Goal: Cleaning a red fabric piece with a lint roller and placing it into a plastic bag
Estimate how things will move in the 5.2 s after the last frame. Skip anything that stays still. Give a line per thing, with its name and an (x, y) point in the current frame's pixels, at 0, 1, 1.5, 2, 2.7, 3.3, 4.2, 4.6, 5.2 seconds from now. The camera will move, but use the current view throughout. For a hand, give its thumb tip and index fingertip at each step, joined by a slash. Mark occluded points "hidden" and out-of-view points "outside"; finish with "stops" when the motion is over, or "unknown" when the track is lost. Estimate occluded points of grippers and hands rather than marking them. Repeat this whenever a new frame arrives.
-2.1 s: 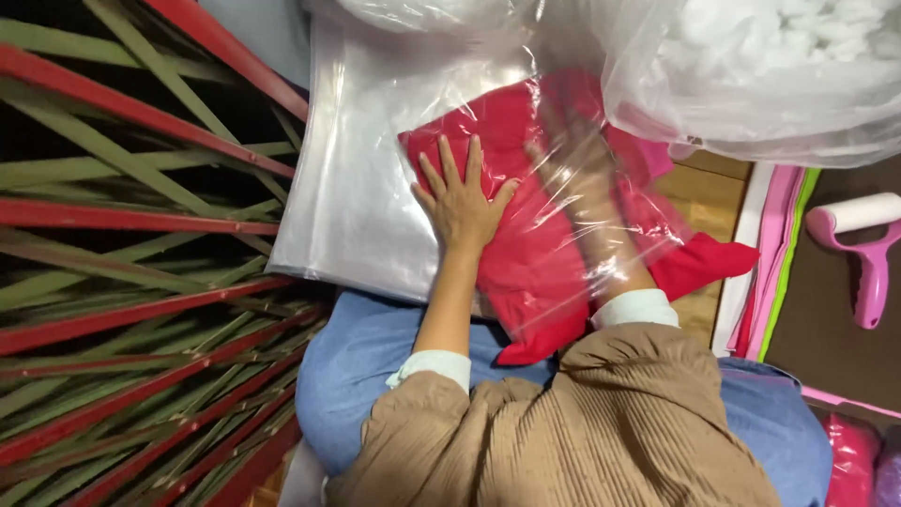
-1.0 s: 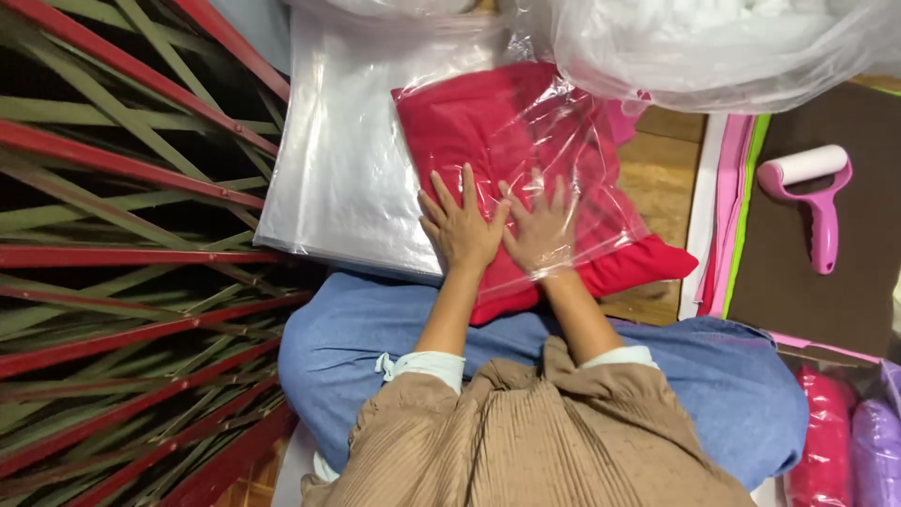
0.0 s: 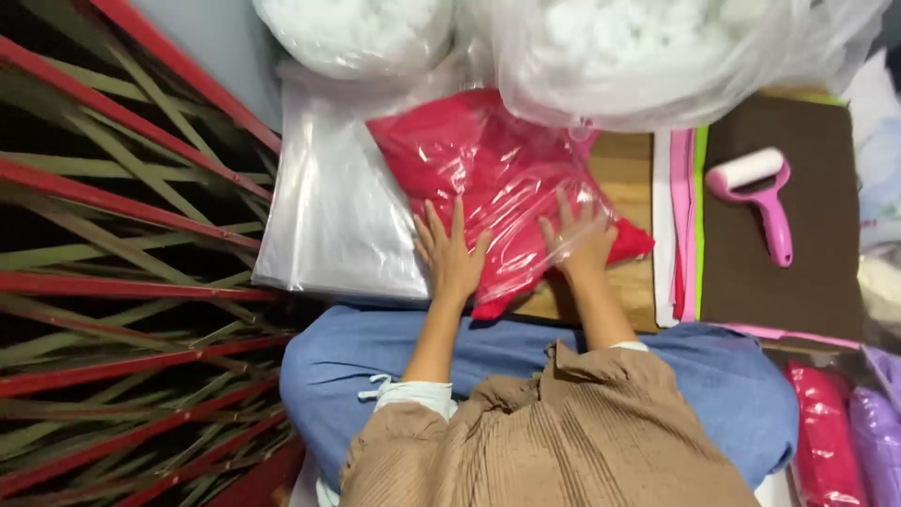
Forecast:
red fabric cushion: (500, 194) (483, 169) (512, 216) (525, 221) (534, 198) (514, 201) (506, 219) (505, 205) (524, 207)
clear plastic zip bag: (493, 186) (481, 169) (512, 220) (523, 223) (534, 198) (514, 201) (505, 216) (505, 202) (521, 207)
left hand: (488, 223)/(456, 189) (475, 220)/(444, 186) (473, 214)/(460, 186) (493, 222)/(467, 186) (477, 140)/(456, 103) (485, 157)/(454, 113) (484, 200)/(454, 168) (498, 241)/(475, 207) (494, 219)/(469, 185)
right hand: (542, 208)/(559, 179) (484, 195)/(486, 160) (489, 227)/(505, 185) (480, 180)/(504, 132) (492, 114)/(546, 104) (486, 143)/(502, 105) (495, 207)/(513, 167) (503, 233)/(520, 196) (528, 203)/(557, 169)

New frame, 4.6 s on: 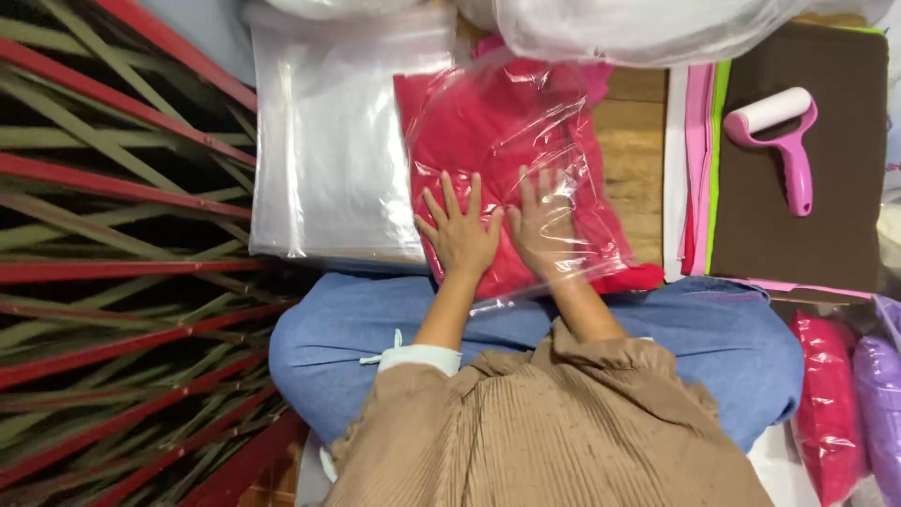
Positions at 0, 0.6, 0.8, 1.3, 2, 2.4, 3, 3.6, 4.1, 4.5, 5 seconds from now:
red fabric cushion: (510, 180) (529, 182) (534, 185) (530, 178) (520, 171) (514, 178) (512, 187) (464, 139) (482, 152) (475, 152) (472, 147)
clear plastic zip bag: (510, 177) (526, 182) (534, 185) (530, 178) (520, 171) (514, 178) (512, 187) (464, 139) (482, 152) (475, 152) (470, 145)
left hand: (503, 218)/(479, 184) (498, 195)/(472, 161) (493, 191)/(469, 160) (503, 175)/(477, 137) (486, 104)/(456, 69) (483, 118)/(453, 85) (494, 143)/(469, 109) (442, 161)/(415, 130) (446, 168)/(427, 136) (429, 128)/(407, 98) (429, 115)/(408, 85)
right hand: (508, 210)/(525, 171) (533, 178)/(562, 142) (488, 176)/(518, 121) (492, 146)/(503, 98) (505, 85)/(525, 85) (500, 119)/(516, 68) (523, 181)/(537, 144) (451, 123)/(468, 61) (471, 127)/(479, 92) (454, 103)/(463, 61) (455, 148)/(462, 107)

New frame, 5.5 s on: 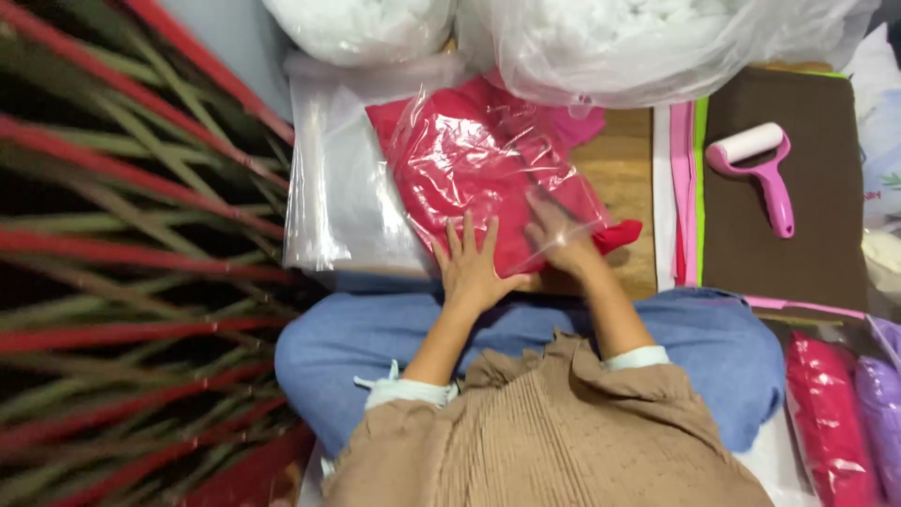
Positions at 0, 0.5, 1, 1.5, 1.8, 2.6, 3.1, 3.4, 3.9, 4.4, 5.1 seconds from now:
red fabric cushion: (486, 176) (519, 187) (650, 176) (683, 95) (695, 124) (703, 104) (821, 178) (841, 143) (773, 184) (766, 146) (737, 143)
clear plastic zip bag: (483, 172) (519, 161) (652, 150) (667, 108) (672, 138) (680, 115) (791, 178) (811, 141) (746, 181) (733, 159) (717, 149)
left hand: (519, 270)/(491, 214) (468, 240)/(454, 183) (459, 81)/(470, 25) (537, 26)/(540, 8) (585, 13)/outside (588, 127)/(575, 58) (617, 182)/(637, 108) (612, 167)/(607, 67) (624, 192)/(624, 108) (596, 177)/(584, 73) (591, 200)/(578, 88)
right hand: (527, 228)/(529, 193) (585, 269)/(593, 237) (850, 144)/(839, 124) outside (801, 137)/(825, 61) (757, 136)/(785, 67) (657, 179)/(705, 117) (790, 140)/(769, 121) (668, 156)/(665, 136) (725, 130)/(737, 105) (685, 126)/(697, 101)

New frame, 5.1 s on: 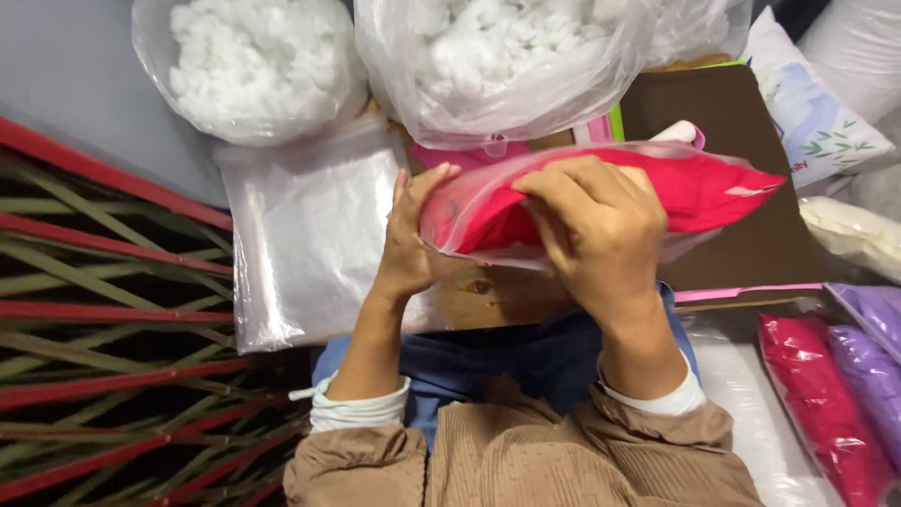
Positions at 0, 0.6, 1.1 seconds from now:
red fabric cushion: (584, 204) (552, 200) (546, 178)
clear plastic zip bag: (570, 211) (538, 216) (532, 192)
left hand: (492, 263)/(453, 175) (467, 220)/(416, 162) (444, 213)/(417, 172)
right hand: (529, 201)/(527, 183) (577, 205)/(578, 191) (580, 174)/(578, 169)

